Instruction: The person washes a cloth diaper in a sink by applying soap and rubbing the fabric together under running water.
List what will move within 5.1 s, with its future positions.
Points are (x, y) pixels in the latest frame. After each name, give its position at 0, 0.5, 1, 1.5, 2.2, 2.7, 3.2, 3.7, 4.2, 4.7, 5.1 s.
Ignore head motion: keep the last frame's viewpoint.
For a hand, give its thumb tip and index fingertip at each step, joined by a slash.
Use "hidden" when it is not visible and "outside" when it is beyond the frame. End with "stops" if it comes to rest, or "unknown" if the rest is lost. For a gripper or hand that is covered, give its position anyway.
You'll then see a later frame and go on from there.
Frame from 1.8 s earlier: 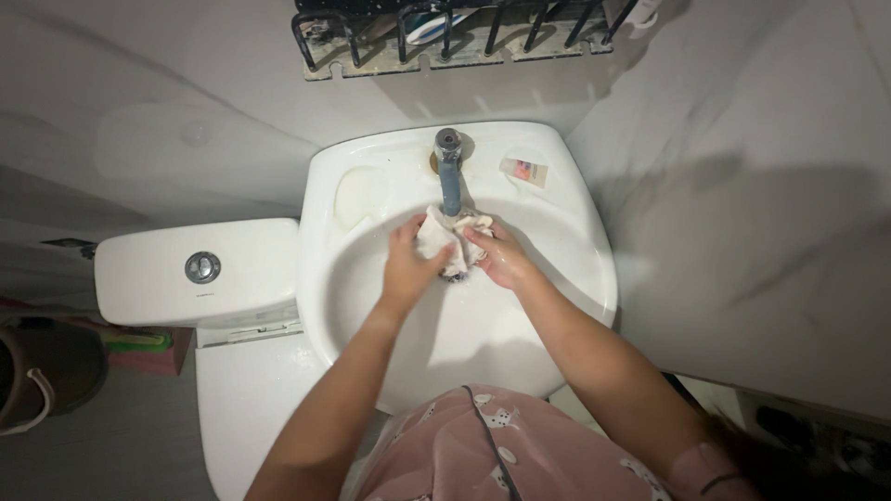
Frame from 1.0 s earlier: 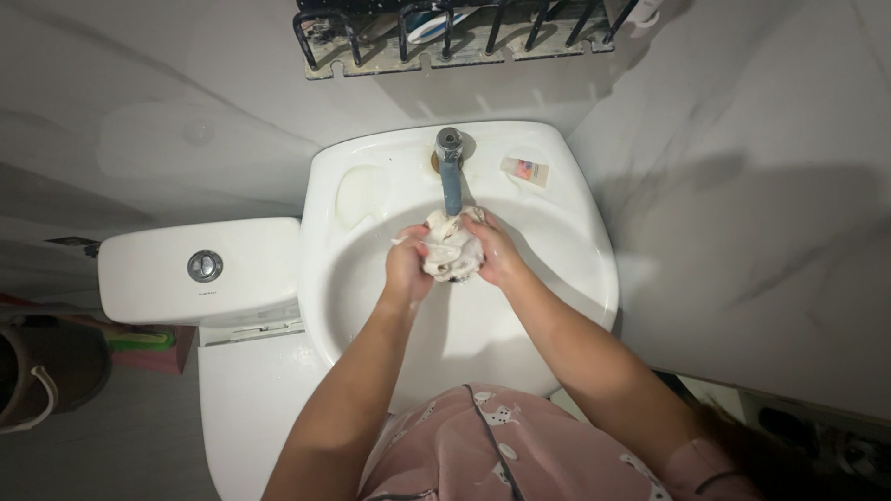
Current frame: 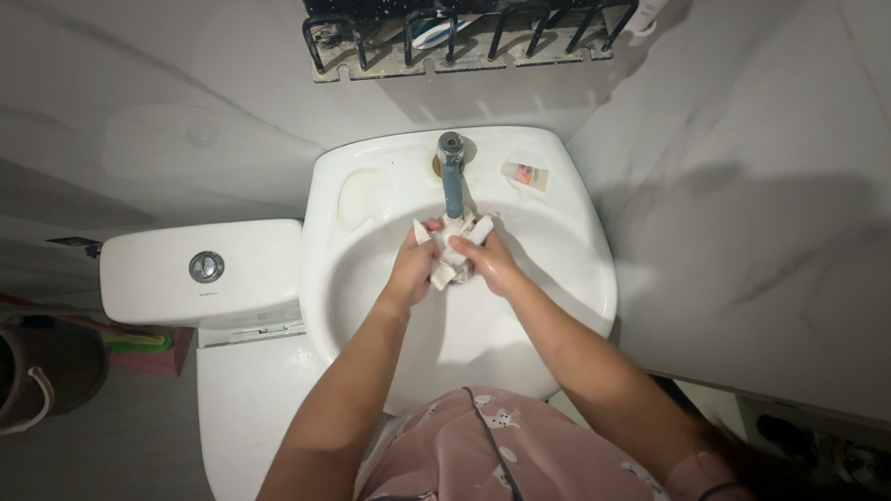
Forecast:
left hand: (436, 247)/(436, 228) (432, 253)/(431, 244) (414, 241)/(404, 235) (456, 241)/(448, 221) (439, 232)/(452, 235) (440, 239)/(442, 244) (442, 228)/(441, 227) (453, 221)/(460, 226) (457, 269)/(427, 219) (471, 278)/(475, 260) (473, 271)/(464, 263)
right hand: (455, 239)/(457, 225) (472, 221)/(459, 236) (474, 218)/(461, 217) (476, 228)/(480, 214) (441, 234)/(452, 221) (442, 213)/(442, 219) (483, 227)/(480, 212) (462, 258)/(467, 234) (460, 232)/(463, 213) (439, 232)/(439, 214) (430, 218)/(438, 227)

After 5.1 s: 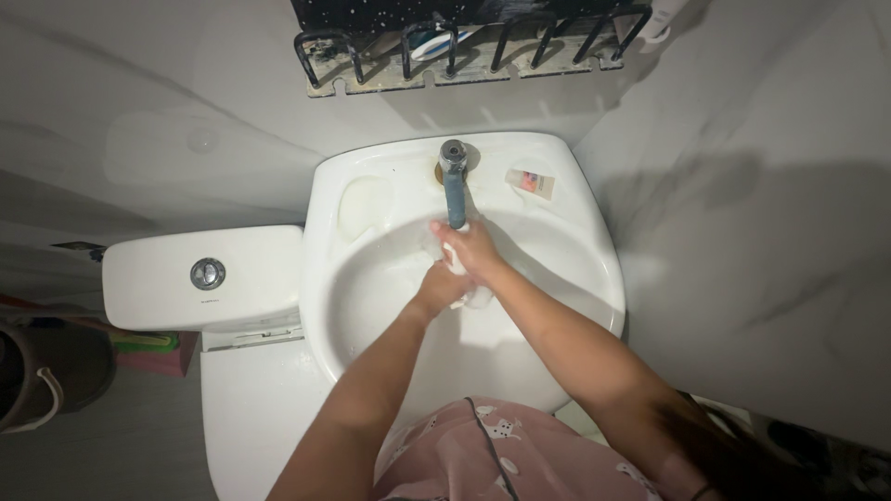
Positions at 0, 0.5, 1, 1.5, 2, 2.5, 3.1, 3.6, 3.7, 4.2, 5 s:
left hand: (478, 281)/(469, 271) (483, 278)/(482, 265) (483, 274)/(484, 258) (484, 271)/(486, 249) (480, 259)/(469, 241) (475, 260)/(474, 246) (480, 271)/(473, 253) (455, 241)/(444, 233) (445, 246)/(438, 233) (446, 235)/(440, 235) (439, 236)/(443, 247)
right hand: (434, 227)/(442, 236) (435, 240)/(429, 223) (430, 226)/(437, 228) (442, 236)/(440, 224) (440, 217)/(443, 222) (433, 228)/(434, 224) (453, 233)/(452, 221) (482, 242)/(476, 233) (480, 242)/(471, 228) (452, 237)/(456, 223) (446, 228)/(450, 231)

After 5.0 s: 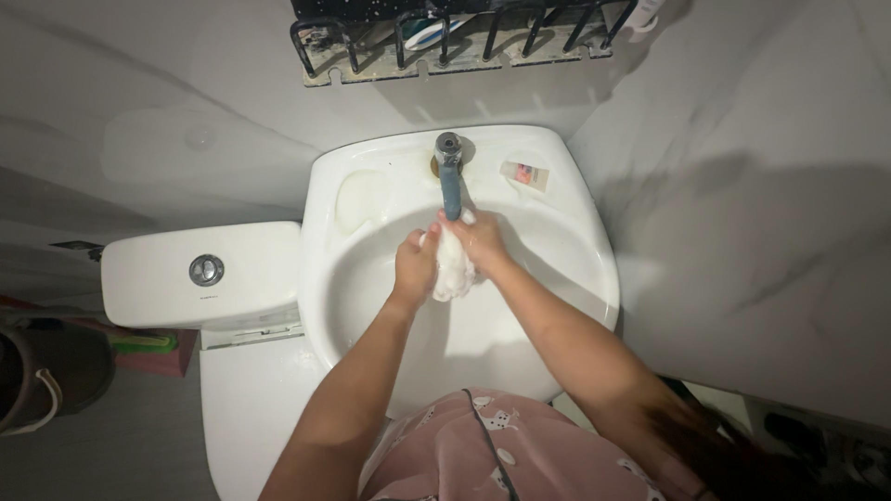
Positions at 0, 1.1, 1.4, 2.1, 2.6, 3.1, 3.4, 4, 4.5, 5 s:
white and cream patterned cloth diaper: (452, 260) (461, 267) (461, 264) (453, 249) (457, 257) (461, 249) (455, 239) (434, 267) (457, 227) (483, 230)
left hand: (436, 227)/(440, 239) (455, 229)/(461, 229) (456, 217)/(460, 225) (442, 227)/(458, 234) (434, 245)/(420, 248) (436, 218)/(450, 223) (412, 207)/(434, 210) (409, 237)/(444, 248) (478, 236)/(485, 227) (503, 298)/(507, 296)
right hand: (442, 219)/(447, 223) (470, 247)/(467, 215) (463, 235)/(460, 232) (440, 232)/(444, 234) (463, 214)/(454, 214) (469, 234)/(468, 220) (480, 231)/(501, 210) (429, 258)/(434, 239) (478, 202)/(444, 202) (442, 230)/(431, 240)

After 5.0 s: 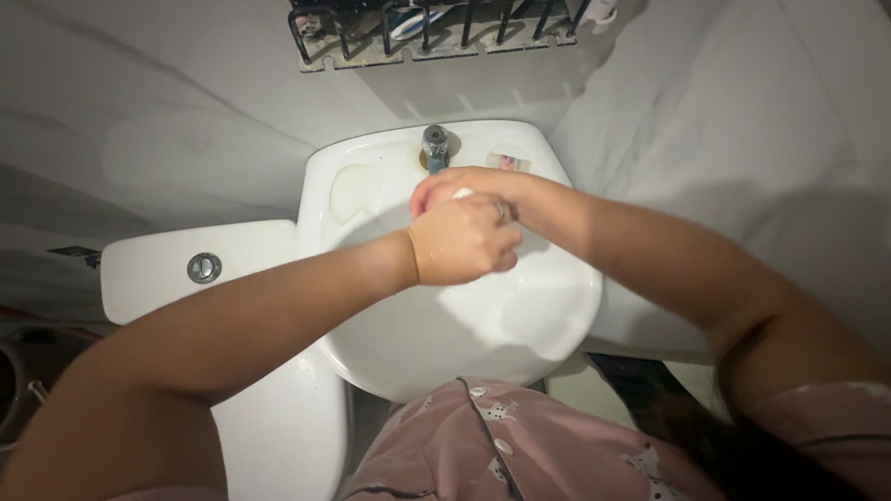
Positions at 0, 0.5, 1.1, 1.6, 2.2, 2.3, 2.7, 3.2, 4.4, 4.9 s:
white and cream patterned cloth diaper: (465, 202) (451, 254) (452, 238) (451, 241) (442, 244) (441, 247) (437, 254) (448, 247) (458, 271) (466, 269)
left hand: (486, 262)/(489, 260) (478, 293)/(478, 289) (436, 220)/(440, 224) (398, 203)/(411, 200) (439, 248)/(428, 235) (434, 249)/(423, 238) (431, 253)/(426, 227) (437, 246)/(434, 219) (389, 221)/(396, 227) (431, 209)/(454, 208)
right hand: (428, 206)/(419, 216) (428, 242)/(422, 249) (460, 233)/(462, 217) (476, 223)/(470, 213) (457, 215)/(444, 210) (456, 211)/(445, 213) (449, 207)/(442, 215) (455, 201)/(446, 206) (476, 266)/(476, 263) (460, 250)/(472, 209)

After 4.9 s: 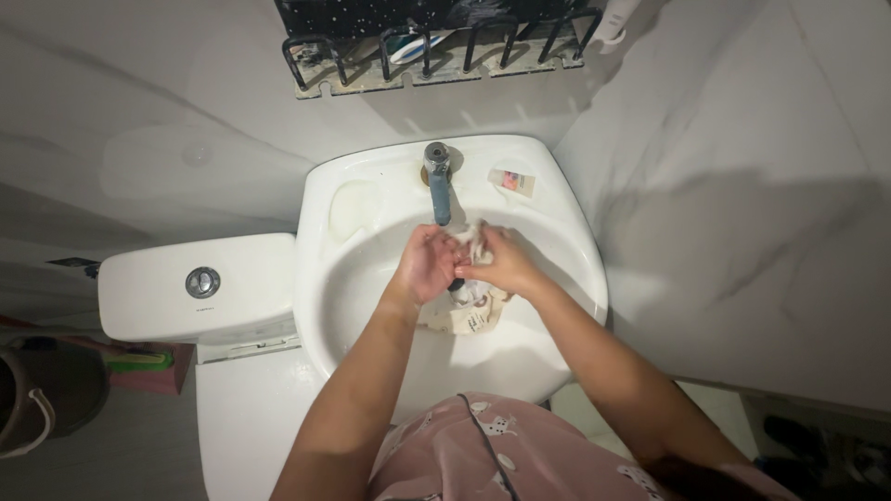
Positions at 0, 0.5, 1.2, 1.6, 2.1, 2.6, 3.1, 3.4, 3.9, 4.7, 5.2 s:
white and cream patterned cloth diaper: (471, 289) (451, 273) (443, 274) (449, 269) (455, 252) (451, 263) (443, 259) (436, 250) (444, 255) stops
left hand: (435, 228)/(458, 227) (431, 232)/(438, 236) (423, 238)/(413, 229) (433, 235)/(439, 235) (440, 260)/(437, 246) (453, 230)/(453, 227) (426, 218)/(428, 229) (455, 245)/(429, 231) (443, 266)/(431, 239) (431, 247)/(436, 243) (421, 229)/(440, 235)
right hand: (465, 270)/(477, 227) (458, 224)/(450, 222) (434, 229)/(431, 229) (451, 229)/(445, 223) (481, 213)/(465, 217) (464, 249)/(464, 233) (447, 226)/(445, 235) (449, 227)/(448, 231) (462, 223)/(449, 227) (448, 237)/(452, 232) (454, 230)/(441, 233)

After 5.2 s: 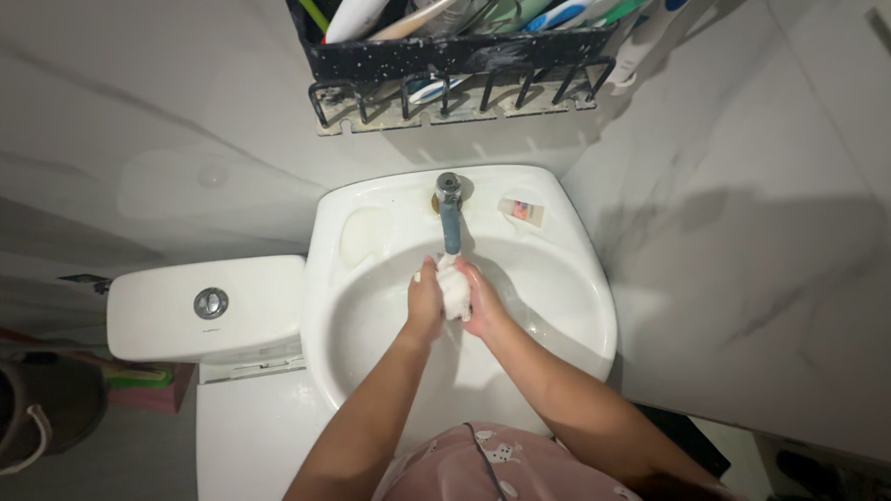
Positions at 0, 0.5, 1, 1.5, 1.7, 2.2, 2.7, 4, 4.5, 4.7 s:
white and cream patterned cloth diaper: (452, 288) (452, 303) (479, 299) (471, 320) (469, 286) (467, 278) (439, 286) (454, 299) (465, 300) (456, 296)
left hand: (428, 258)/(446, 264) (434, 279)/(435, 271) (499, 342)/(503, 340) (484, 353)/(483, 351) (462, 301)/(452, 284) (455, 261)/(441, 259) (428, 271)/(421, 268) (445, 273)/(466, 276) (442, 288)/(433, 281) (449, 291)/(446, 274)
right hand: (461, 260)/(448, 262) (456, 277)/(451, 272) (454, 286)/(441, 287) (434, 312)/(434, 321) (469, 253)/(449, 273) (481, 256)/(477, 253) (446, 265)/(440, 256) (452, 332)/(462, 271) (484, 277)/(472, 264) (470, 283)/(480, 253)

